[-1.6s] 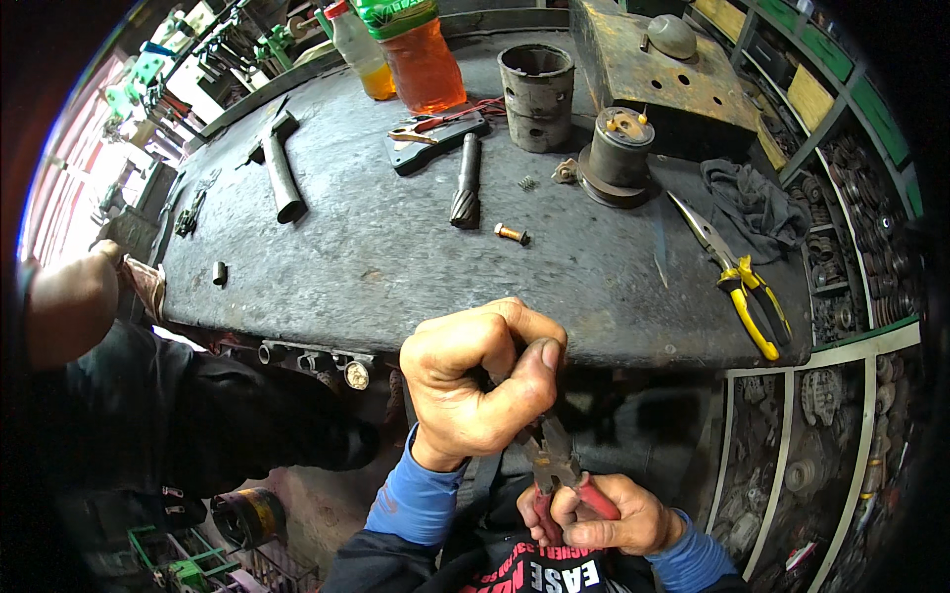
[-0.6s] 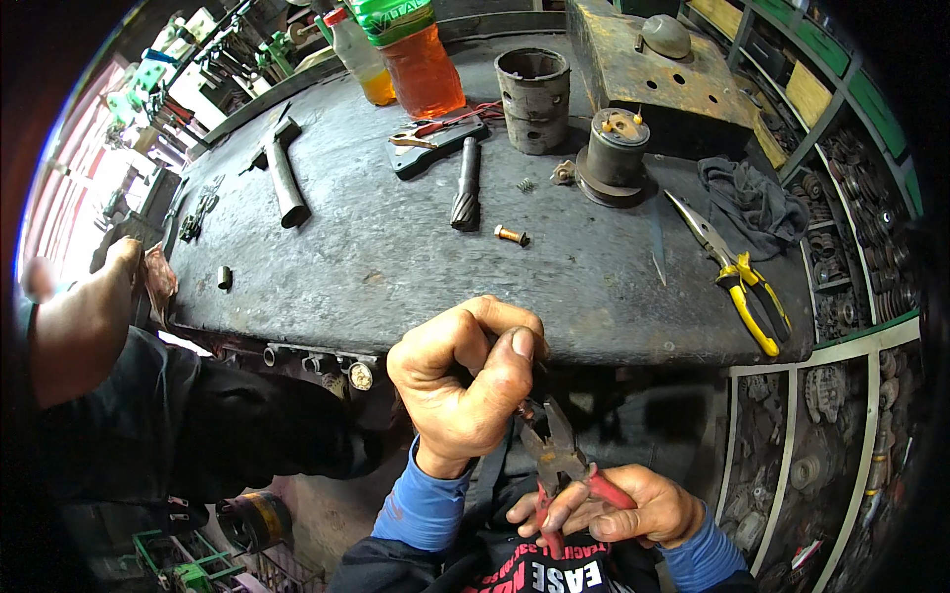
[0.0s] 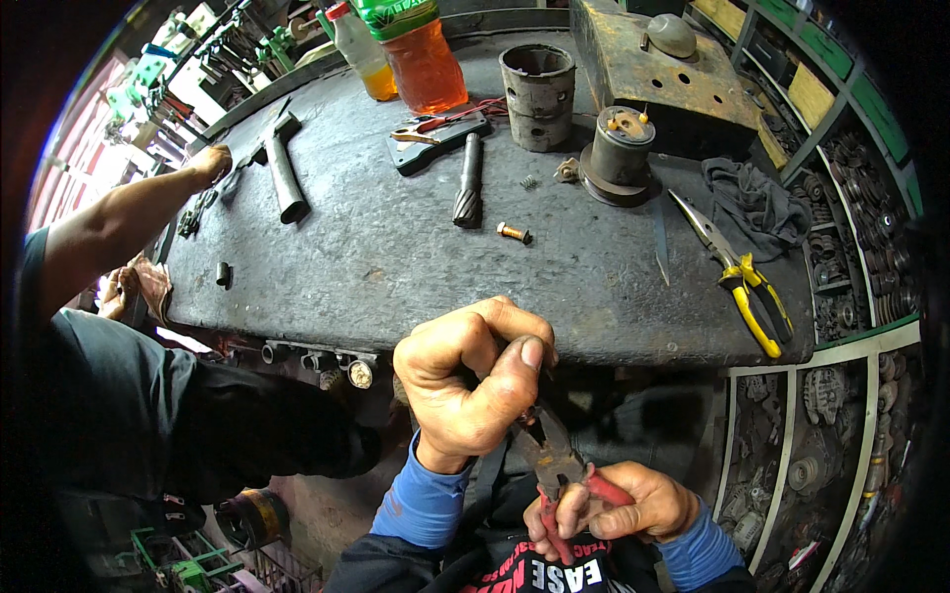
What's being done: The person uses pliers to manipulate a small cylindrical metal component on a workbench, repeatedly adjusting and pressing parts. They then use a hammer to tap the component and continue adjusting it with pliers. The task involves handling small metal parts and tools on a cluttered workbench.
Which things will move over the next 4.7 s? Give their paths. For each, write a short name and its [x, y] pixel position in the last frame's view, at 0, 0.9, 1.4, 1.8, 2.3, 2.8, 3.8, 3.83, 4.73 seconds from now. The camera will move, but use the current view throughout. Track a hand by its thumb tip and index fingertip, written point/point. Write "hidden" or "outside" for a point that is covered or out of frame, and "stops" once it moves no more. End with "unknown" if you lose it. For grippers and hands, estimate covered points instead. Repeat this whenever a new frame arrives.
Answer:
red-handled combination pliers: [564, 477] [575, 466] [600, 436] [565, 473] [567, 467] [587, 444] [583, 447] [583, 445] [578, 419]
round black solenoid cap with copper terminals: [512, 385] [506, 378] [511, 379] [516, 380] [499, 369] hidden hidden hidden [500, 360]
left hand: [530, 342]/[480, 383] [542, 342]/[510, 375] [514, 299]/[495, 344] [531, 337]/[476, 379] [538, 337]/[490, 376] [526, 314]/[506, 350] [515, 314]/[501, 351] [517, 314]/[497, 356] [510, 314]/[502, 344]
right hand: [595, 528]/[561, 532] [565, 506]/[569, 480] [587, 484]/[584, 450] [588, 538]/[539, 520] [573, 528]/[565, 517] [571, 498]/[565, 466] [578, 482]/[584, 452] [572, 494]/[574, 463] [578, 458]/[586, 426]

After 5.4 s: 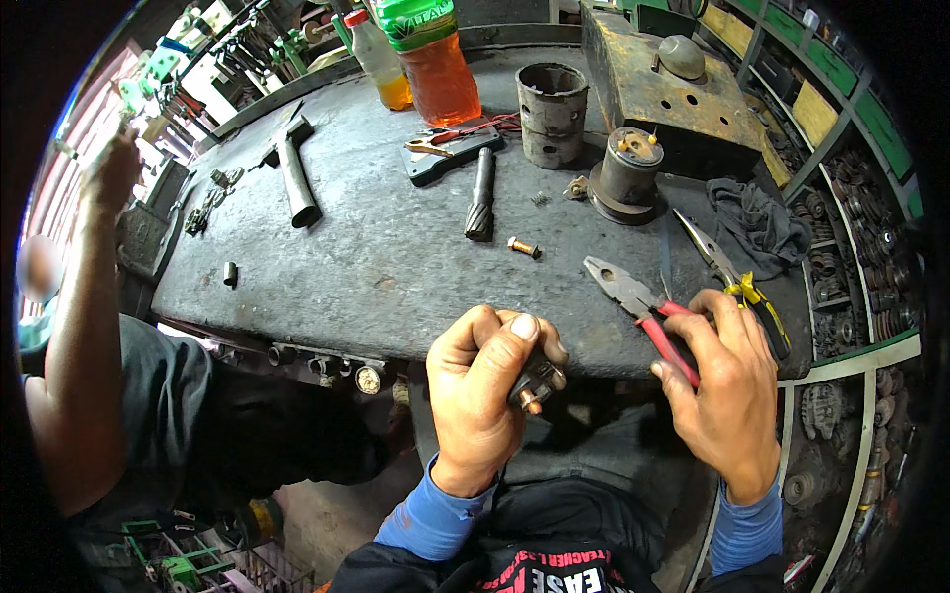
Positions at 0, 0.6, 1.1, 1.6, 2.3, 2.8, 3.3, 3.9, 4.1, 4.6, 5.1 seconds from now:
red-handled combination pliers: [647, 308] [655, 299] [655, 299] [647, 304] [659, 279] [666, 281] [613, 244] stops
round black solenoid cap with copper terminals: [531, 380] [560, 387] [584, 407] [554, 317] [554, 317] [554, 317] [554, 317] [554, 317] [561, 330] stops
steel hammer with pipe handle: [292, 170] [292, 170] [292, 170] [292, 170] [287, 163] [275, 149] [695, 311] [733, 398] [731, 358] [672, 287] [655, 292]
left hand: [522, 319]/[506, 363] [539, 336]/[530, 380] [596, 435]/[594, 359] [590, 338]/[561, 292] [319, 187]/[289, 187] [291, 187]/[292, 185] [688, 491]/[661, 422] [584, 351]/[564, 268] [578, 362]/[569, 278] [590, 357]/[568, 302] [586, 361]/[568, 303]
right hand: [668, 370]/[677, 326] [555, 424]/[580, 385] [614, 411]/[617, 372] [675, 365]/[688, 319] [678, 350]/[692, 318] [741, 351]/[745, 336] [762, 221]/[699, 222] [749, 364]/[724, 340] [701, 375]/[717, 311] [628, 339]/[681, 241] [619, 346]/[678, 243]

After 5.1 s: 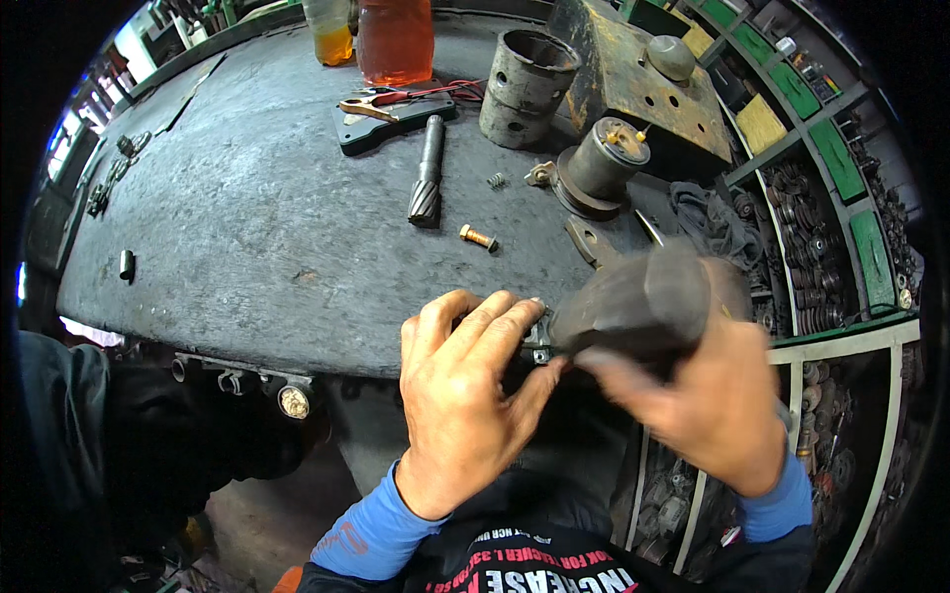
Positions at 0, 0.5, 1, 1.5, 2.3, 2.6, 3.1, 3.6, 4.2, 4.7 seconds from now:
round black solenoid cap with copper terminals: [536, 341] [538, 340] [538, 341] [542, 340] [548, 338] [547, 338] [546, 341] [488, 395] [422, 469] [407, 484]
steel hammer with pipe handle: [653, 308] [650, 306] [648, 314] [653, 296] [653, 309] [673, 294] [646, 312] [648, 242] [223, 178] [297, 226]
left hand: [547, 366]/[534, 305] [545, 367]/[532, 306] [543, 366]/[532, 302] [556, 366]/[532, 302] [552, 365]/[535, 305] [549, 364]/[531, 303] [550, 367]/[535, 304] [478, 407]/[484, 350] [408, 466]/[427, 429] [376, 479]/[418, 443]
right hand: [606, 363]/[670, 253] [613, 360]/[651, 279] [606, 367]/[653, 264] [611, 349]/[666, 250] [609, 358]/[676, 259] [619, 357]/[675, 263] [608, 361]/[657, 275] [615, 313]/[639, 206] [244, 194]/[237, 149] [348, 346]/[335, 310]

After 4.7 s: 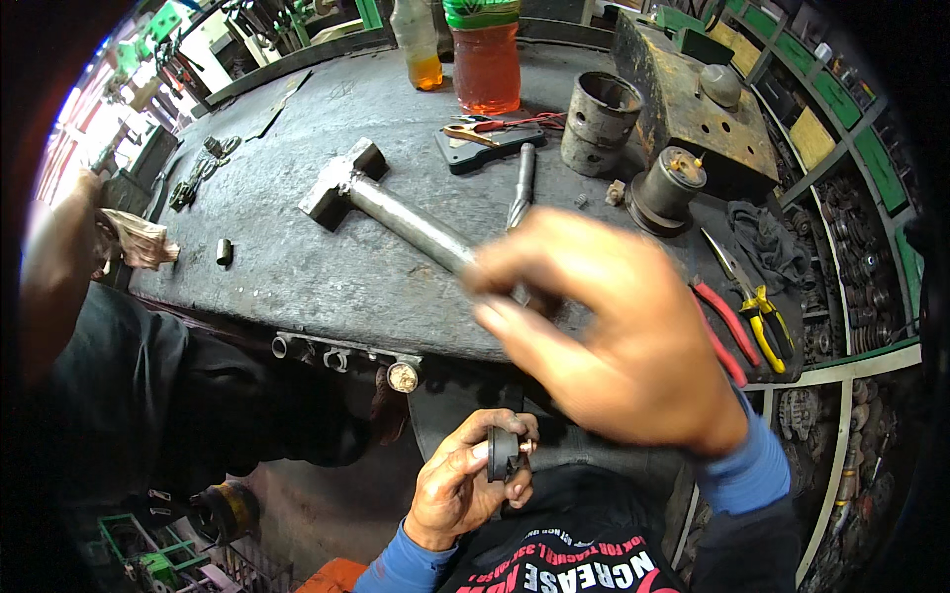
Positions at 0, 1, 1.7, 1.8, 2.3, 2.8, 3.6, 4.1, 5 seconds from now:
red-handled combination pliers: [712, 314] [712, 314] [712, 314] [712, 314] [712, 314] [712, 314] [737, 293] [645, 496] [633, 499]
round black solenoid cap with copper terminals: [505, 452] [630, 437] [630, 428] [630, 428] [635, 422] [629, 425] [624, 381] [629, 374] [614, 393]
left hand: [474, 449]/[514, 422] [608, 457]/[598, 411] [629, 470]/[622, 429] [635, 464]/[616, 429] [610, 435]/[615, 418] [608, 411]/[603, 415] [612, 319]/[616, 344] [654, 340]/[610, 360] [665, 386]/[621, 401]
right hand: [494, 315]/[487, 286] [639, 456]/[655, 424] [645, 453]/[659, 418] [644, 455]/[660, 420] [638, 454]/[659, 418] [642, 451]/[665, 414] [726, 345]/[740, 328] [657, 541]/[618, 559] [644, 552]/[621, 551]

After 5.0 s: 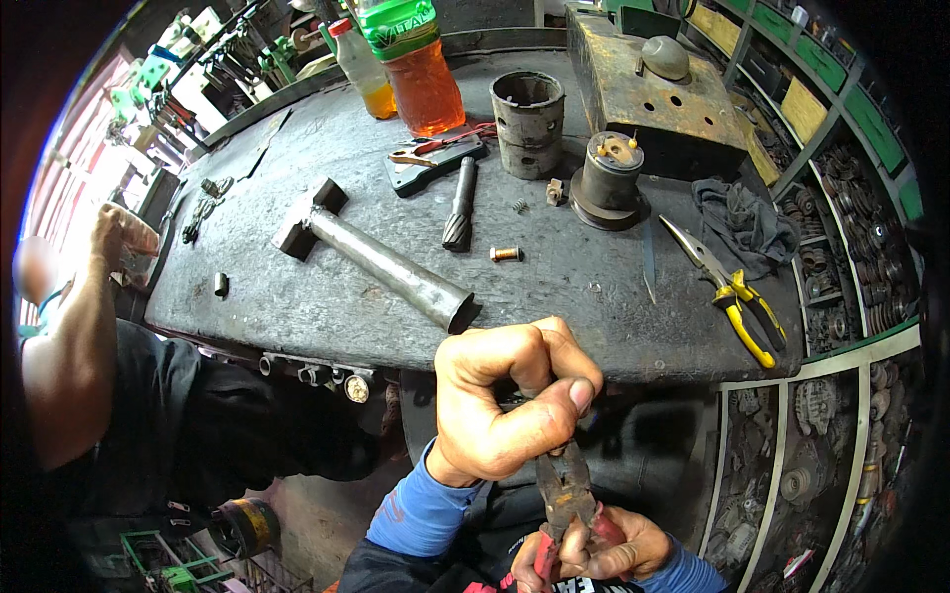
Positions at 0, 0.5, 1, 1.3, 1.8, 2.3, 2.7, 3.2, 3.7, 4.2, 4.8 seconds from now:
red-handled combination pliers: [570, 513] [563, 516] [588, 456] [585, 487] [565, 507] [576, 489] [596, 477] [567, 506] [585, 473] [573, 497] [571, 503]
round black solenoid cap with copper terminals: [520, 400] [516, 394] [515, 382] hidden hidden hidden hidden hidden [522, 391] [530, 404] [540, 422]
left hand: [581, 391]/[529, 409] [578, 389]/[522, 408] [546, 357]/[531, 375] [534, 356]/[495, 390] [553, 387]/[495, 407] [547, 367]/[503, 398] [547, 361]/[508, 391] [553, 380]/[497, 403] [552, 361]/[543, 376] [554, 364]/[508, 393] [562, 378]/[513, 405]
right hand: [591, 570]/[573, 567] [592, 590]/[527, 559] [585, 493]/[593, 460] [587, 556]/[556, 514] [611, 577]/[546, 562] [575, 546]/[561, 519] [592, 536]/[573, 493] [607, 577]/[553, 564] [578, 511]/[583, 476] [598, 573]/[542, 539] [613, 572]/[550, 555]

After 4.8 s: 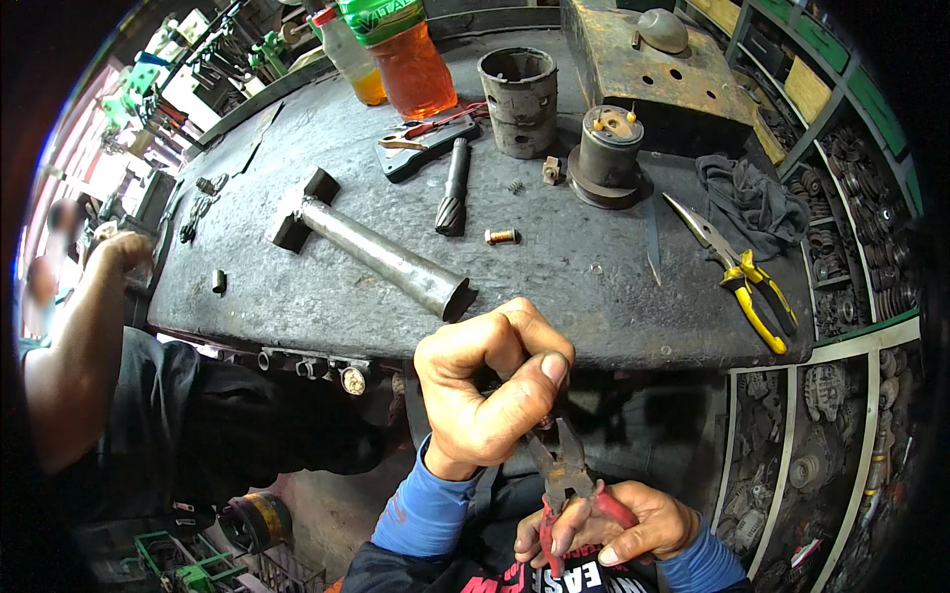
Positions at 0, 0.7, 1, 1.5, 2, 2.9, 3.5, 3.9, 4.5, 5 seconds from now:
red-handled combination pliers: [570, 492] [567, 489] [598, 435] [572, 483] [573, 478] [571, 472] [606, 411] [577, 427] [567, 423] [592, 402]
round black solenoid cap with copper terminals: [534, 411] [525, 377] [521, 365] [534, 404] hidden hidden [521, 330] [525, 321] [516, 321] [531, 320]
left hand: [556, 364]/[506, 393] [562, 362]/[511, 388] [549, 339]/[533, 356] [537, 351]/[494, 384] [557, 356]/[521, 378] [551, 349]/[504, 379] [553, 306]/[529, 335] [540, 265]/[502, 301] [531, 271]/[494, 308] [545, 261]/[525, 302]
right hand: [614, 563]/[551, 545] [602, 556]/[576, 548] [593, 471]/[605, 445] [598, 560]/[542, 521] [584, 554]/[562, 529] [609, 546]/[550, 524] [604, 458]/[612, 421] [613, 521]/[549, 471] [611, 510]/[577, 487] [591, 461]/[587, 406]

